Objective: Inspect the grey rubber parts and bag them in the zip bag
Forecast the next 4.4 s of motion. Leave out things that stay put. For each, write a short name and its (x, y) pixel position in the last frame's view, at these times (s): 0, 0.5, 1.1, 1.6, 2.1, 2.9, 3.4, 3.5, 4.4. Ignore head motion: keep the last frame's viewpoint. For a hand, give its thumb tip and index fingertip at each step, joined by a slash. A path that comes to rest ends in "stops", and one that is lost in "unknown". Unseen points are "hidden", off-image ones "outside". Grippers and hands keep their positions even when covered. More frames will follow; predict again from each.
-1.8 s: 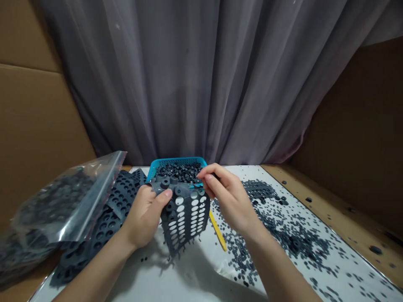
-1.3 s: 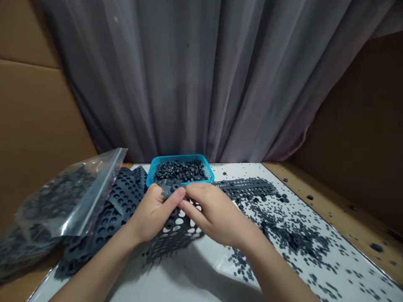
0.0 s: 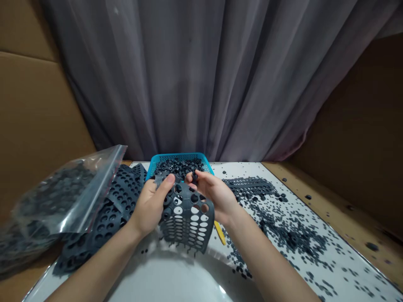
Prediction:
perforated grey rubber sheet: (186, 215) (183, 213) (192, 224) (182, 239) (176, 215) (159, 215) (180, 209) (178, 213) (179, 222)
handful of small grey rubber parts: (195, 178) (199, 180) hidden hidden hidden hidden hidden hidden (207, 176)
left hand: (177, 175)/(184, 193) (183, 178)/(187, 198) (178, 192)/(180, 209) (189, 187)/(186, 203) (167, 180)/(164, 197) (160, 174)/(156, 196) (180, 215)/(180, 213) (181, 219)/(180, 218) (175, 187)/(173, 201)
right hand: (194, 171)/(191, 179) (201, 166)/(189, 172) (183, 199)/(199, 204) (185, 201)/(201, 209) (213, 170)/(216, 188) (204, 172)/(211, 189) (181, 195)/(186, 202) (180, 201)/(185, 205) (208, 170)/(208, 187)

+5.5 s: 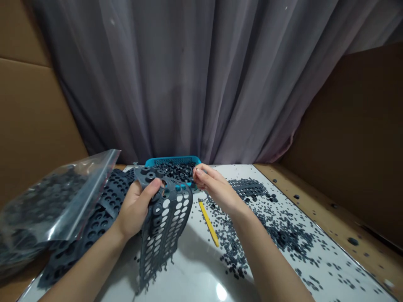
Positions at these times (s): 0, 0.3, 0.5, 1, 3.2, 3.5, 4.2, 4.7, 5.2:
perforated grey rubber sheet: (165, 220) (167, 216) (167, 216) (166, 216) hidden (155, 236) (160, 218) (159, 237) (162, 232)
handful of small grey rubber parts: (205, 173) (207, 172) (205, 175) (197, 182) hidden (186, 174) (182, 177) hidden hidden
right hand: (196, 169)/(196, 179) (208, 160)/(205, 178) (207, 160)/(204, 180) (197, 167)/(192, 187) (195, 163)/(199, 180) (187, 170)/(183, 186) (173, 182)/(174, 183) (161, 199)/(179, 205) (174, 172)/(179, 187)

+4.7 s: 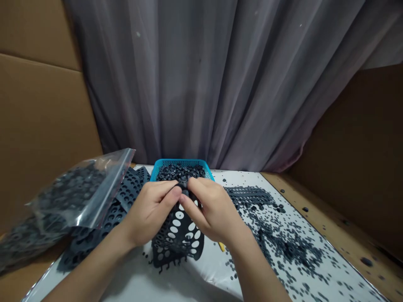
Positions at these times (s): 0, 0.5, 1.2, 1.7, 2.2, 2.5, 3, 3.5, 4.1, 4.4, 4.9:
perforated grey rubber sheet: (178, 231) (177, 228) (174, 203) (168, 207) (172, 228) (176, 231) (174, 221) (170, 218) (171, 225) (169, 223) (184, 238)
handful of small grey rubber parts: hidden hidden (221, 165) hidden hidden hidden hidden (204, 176) hidden hidden hidden
left hand: (179, 187)/(169, 209) (170, 171)/(169, 186) (153, 163)/(160, 175) (167, 171)/(167, 194) (178, 177)/(170, 200) (183, 180)/(179, 200) (171, 169)/(170, 186) (160, 165)/(159, 181) (163, 171)/(165, 177) (163, 168)/(165, 174) (173, 181)/(163, 198)
right hand: (179, 197)/(196, 204) (189, 173)/(193, 188) (226, 155)/(219, 168) (191, 181)/(190, 181) (175, 190)/(184, 200) (179, 193)/(191, 209) (194, 172)/(196, 190) (208, 166)/(201, 188) (198, 176)/(200, 166) (180, 183)/(185, 186) (184, 192)/(180, 214)

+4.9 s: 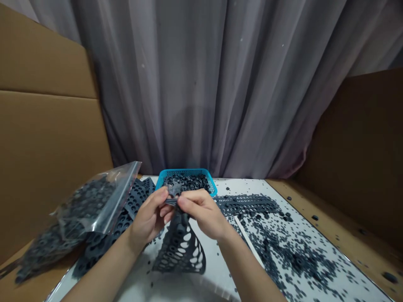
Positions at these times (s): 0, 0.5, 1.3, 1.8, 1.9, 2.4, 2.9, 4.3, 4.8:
perforated grey rubber sheet: (179, 239) (167, 229) (167, 240) (160, 240) (158, 240) (173, 230) (172, 232) (170, 217) (162, 210)
handful of small grey rubber parts: hidden hidden hidden hidden hidden (197, 189) hidden (199, 193) (205, 206)
left hand: (171, 190)/(163, 206) (157, 176)/(156, 187) (185, 205)/(173, 218) unknown
right hand: (178, 199)/(177, 219) (202, 176)/(199, 195) (180, 192)/(188, 207) (196, 187)/(199, 203) (198, 184)/(199, 203) (202, 178)/(196, 197) (180, 194)/(182, 204) (197, 190)/(199, 188) (206, 200)/(200, 197)

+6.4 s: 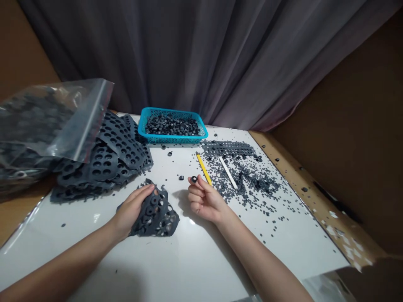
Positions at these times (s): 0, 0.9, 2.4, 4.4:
perforated grey rubber sheet: (154, 215) (153, 213) (157, 217) (134, 276)
left hand: (154, 186)/(153, 191) (167, 206)/(170, 214) (168, 207)/(166, 216) (155, 232)/(142, 250)
right hand: (197, 175)/(190, 185) (165, 219)/(175, 226) (166, 212)/(170, 225) (201, 206)/(206, 219)

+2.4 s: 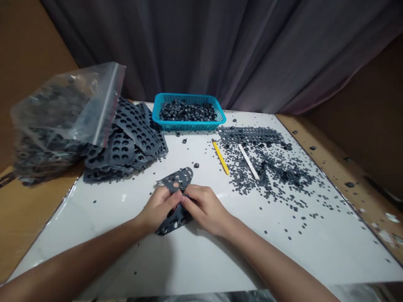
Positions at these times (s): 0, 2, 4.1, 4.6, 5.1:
perforated grey rubber sheet: (174, 201) (155, 252) (251, 165) (304, 87) (264, 133)
left hand: (184, 194)/(182, 201) (170, 217)/(159, 232) (276, 147)/(267, 150) (344, 99)/(322, 101) (296, 161)/(280, 159)
right hand: (181, 198)/(186, 210) (220, 195)/(225, 209) unknown

